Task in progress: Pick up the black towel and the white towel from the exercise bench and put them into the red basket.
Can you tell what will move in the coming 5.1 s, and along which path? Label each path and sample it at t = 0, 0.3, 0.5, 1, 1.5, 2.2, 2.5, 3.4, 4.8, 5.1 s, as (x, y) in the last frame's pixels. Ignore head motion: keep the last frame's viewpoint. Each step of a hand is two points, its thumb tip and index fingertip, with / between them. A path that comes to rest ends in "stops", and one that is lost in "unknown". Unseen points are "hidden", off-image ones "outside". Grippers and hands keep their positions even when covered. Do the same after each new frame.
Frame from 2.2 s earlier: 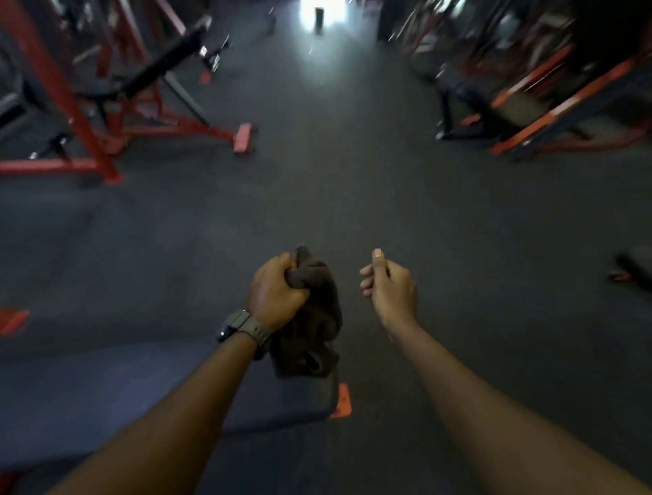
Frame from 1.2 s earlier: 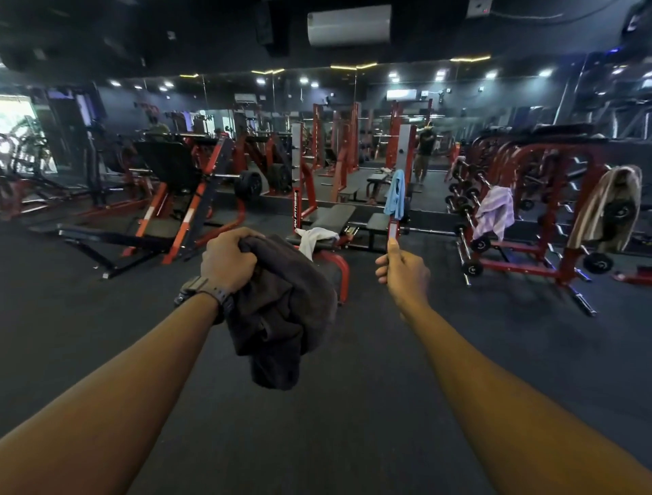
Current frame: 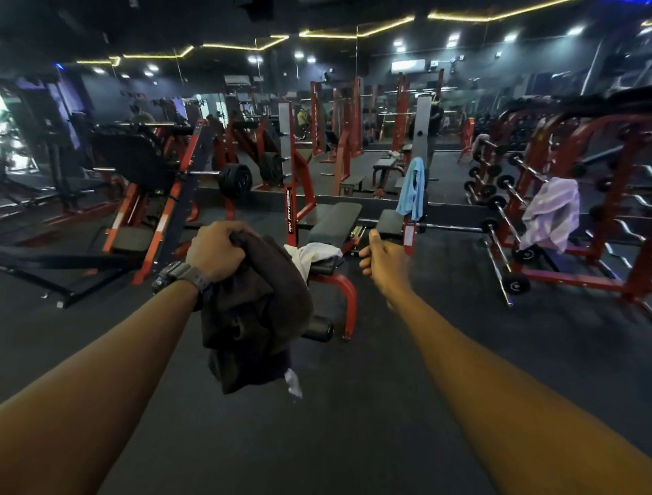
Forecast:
black towel: (255, 308) (275, 265) (273, 249) (282, 228) (298, 231) (299, 247) (299, 230) (327, 145) outside outside
white towel: (311, 256) (311, 256) (311, 256) (311, 256) (311, 256) (320, 249) (308, 236) (354, 124) outside outside
left hand: (237, 250)/(262, 237) (257, 224)/(274, 215) (260, 211)/(270, 206) (272, 207)/(276, 202) (288, 222)/(290, 219) (292, 239)/(292, 238) (292, 220)/(294, 219) (326, 120)/(329, 115) outside outside
right hand: (372, 228)/(360, 254) (351, 201)/(344, 221) (341, 194)/(336, 211) (328, 195)/(328, 206) (307, 215)/(310, 226) (303, 258)/(304, 254) (305, 235)/(298, 229) (359, 109)/(362, 104) outside outside

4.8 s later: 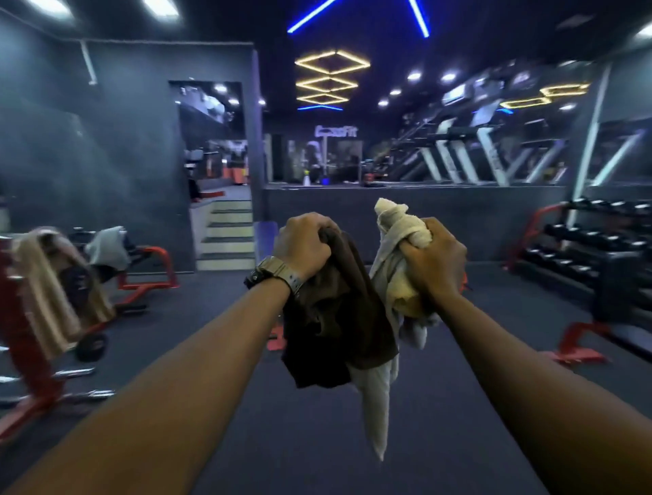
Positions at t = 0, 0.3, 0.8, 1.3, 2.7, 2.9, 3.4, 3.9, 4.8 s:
black towel: (331, 316) (375, 302) (441, 274) (448, 237) (449, 205) (452, 208) (455, 211) (452, 226) (443, 286)
white towel: (395, 291) (441, 295) (494, 276) (483, 240) (463, 208) (464, 209) (464, 213) (459, 228) (450, 285)
left hand: (321, 242)/(343, 232) (370, 239)/(390, 233) (436, 229)/(452, 223) (442, 212)/(454, 208) (448, 198)/(455, 196) (451, 201)/(457, 200) (452, 211)/(457, 209) (449, 230)/(453, 229) (445, 290)/(445, 287)
right hand: (407, 236)/(416, 227) (455, 243)/(467, 231) (510, 229)/(517, 223) (492, 211)/(497, 206) (468, 198)/(471, 196) (468, 201)/(471, 198) (466, 209)/(467, 208) (460, 229)/(461, 229) (450, 289)/(450, 286)

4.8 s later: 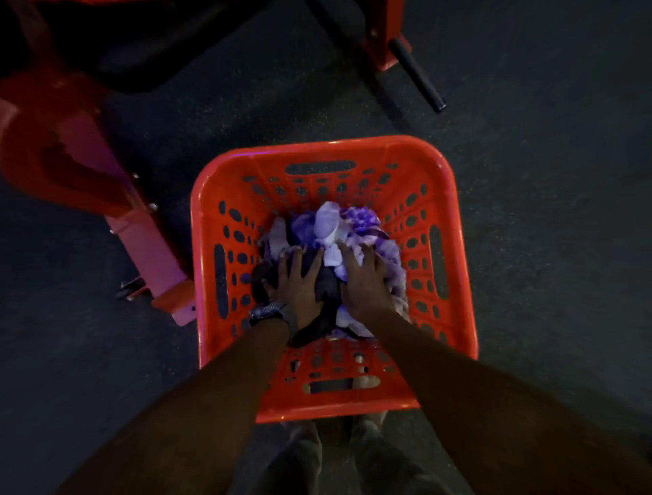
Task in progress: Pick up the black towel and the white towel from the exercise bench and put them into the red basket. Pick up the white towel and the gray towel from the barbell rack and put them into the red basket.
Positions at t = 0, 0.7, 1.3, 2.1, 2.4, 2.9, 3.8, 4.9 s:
black towel: (311, 304) (289, 299) hidden hidden hidden hidden hidden hidden
white towel: (346, 267) (378, 269) hidden hidden hidden hidden hidden hidden
left hand: (323, 296)/(320, 252) (339, 138)/(325, 114) unknown
right hand: (348, 279)/(345, 242) (367, 127)/(377, 154) unknown

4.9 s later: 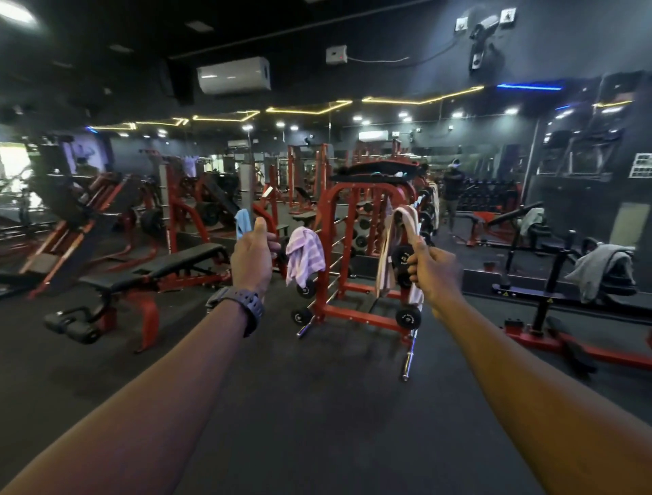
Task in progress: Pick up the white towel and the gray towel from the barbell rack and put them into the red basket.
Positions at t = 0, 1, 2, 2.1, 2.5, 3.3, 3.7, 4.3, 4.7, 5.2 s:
gray towel with black trim: (599, 268) (599, 268) (599, 268) (599, 268) (599, 268) (599, 268) (604, 267) (613, 240) (582, 210) (531, 232)
left hand: (258, 218)/(279, 241) (459, 194)/(466, 206) (567, 186)/(573, 198) (573, 188)/(578, 199) (592, 194)/(597, 204) (618, 214)/(622, 223) (605, 220)/(610, 226) (601, 196)/(600, 204) (585, 178)/(576, 187) (544, 181)/(538, 190)
right hand: (417, 238)/(406, 261) (547, 217)/(536, 230) (605, 197)/(594, 208) (612, 199)/(601, 209) (625, 209)/(617, 218) (633, 224)/(629, 232) (603, 246)/(605, 242) (606, 216)/(602, 215) (588, 189)/(582, 186) (535, 202)/(528, 199)

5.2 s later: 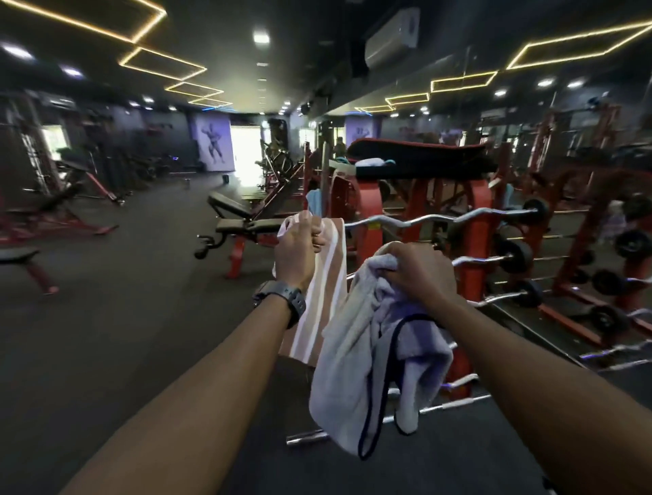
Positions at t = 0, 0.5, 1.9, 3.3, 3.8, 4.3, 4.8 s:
gray towel with black trim: (377, 352) (356, 286) (320, 227) outside outside outside outside
tan and white striped towel: (321, 291) (309, 277) (277, 250) outside outside outside outside
left hand: (307, 209)/(327, 234) (307, 195)/(311, 211) (282, 184)/(278, 182) outside outside outside outside
right hand: (378, 273)/(379, 258) (348, 231)/(351, 224) (302, 175)/(302, 173) outside outside outside outside

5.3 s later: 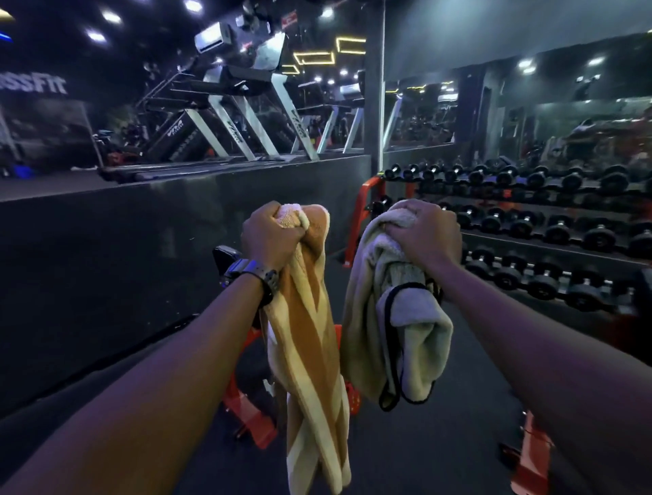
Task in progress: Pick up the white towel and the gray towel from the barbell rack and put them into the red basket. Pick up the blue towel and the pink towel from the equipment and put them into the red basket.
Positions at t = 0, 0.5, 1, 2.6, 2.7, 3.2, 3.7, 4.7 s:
gray towel with black trim: (395, 309) (357, 232) (348, 228) (341, 368) (342, 362) (338, 299) hidden hidden
tan and white striped towel: (306, 337) (323, 238) (330, 227) (320, 369) (320, 364) (324, 300) hidden hidden
left hand: (302, 227)/(286, 229) (319, 215)/(309, 215) (320, 228)/(312, 228) (337, 377)/(330, 363) (338, 367)/(330, 360) (328, 262)/(329, 263) (387, 165)/(389, 172) outside
right hand: (381, 220)/(387, 210) (359, 215)/(361, 211) (336, 224)/(336, 222) (337, 368)/(338, 361) (334, 361)/(336, 355) (345, 263)/(344, 268) (413, 166)/(406, 175) unknown

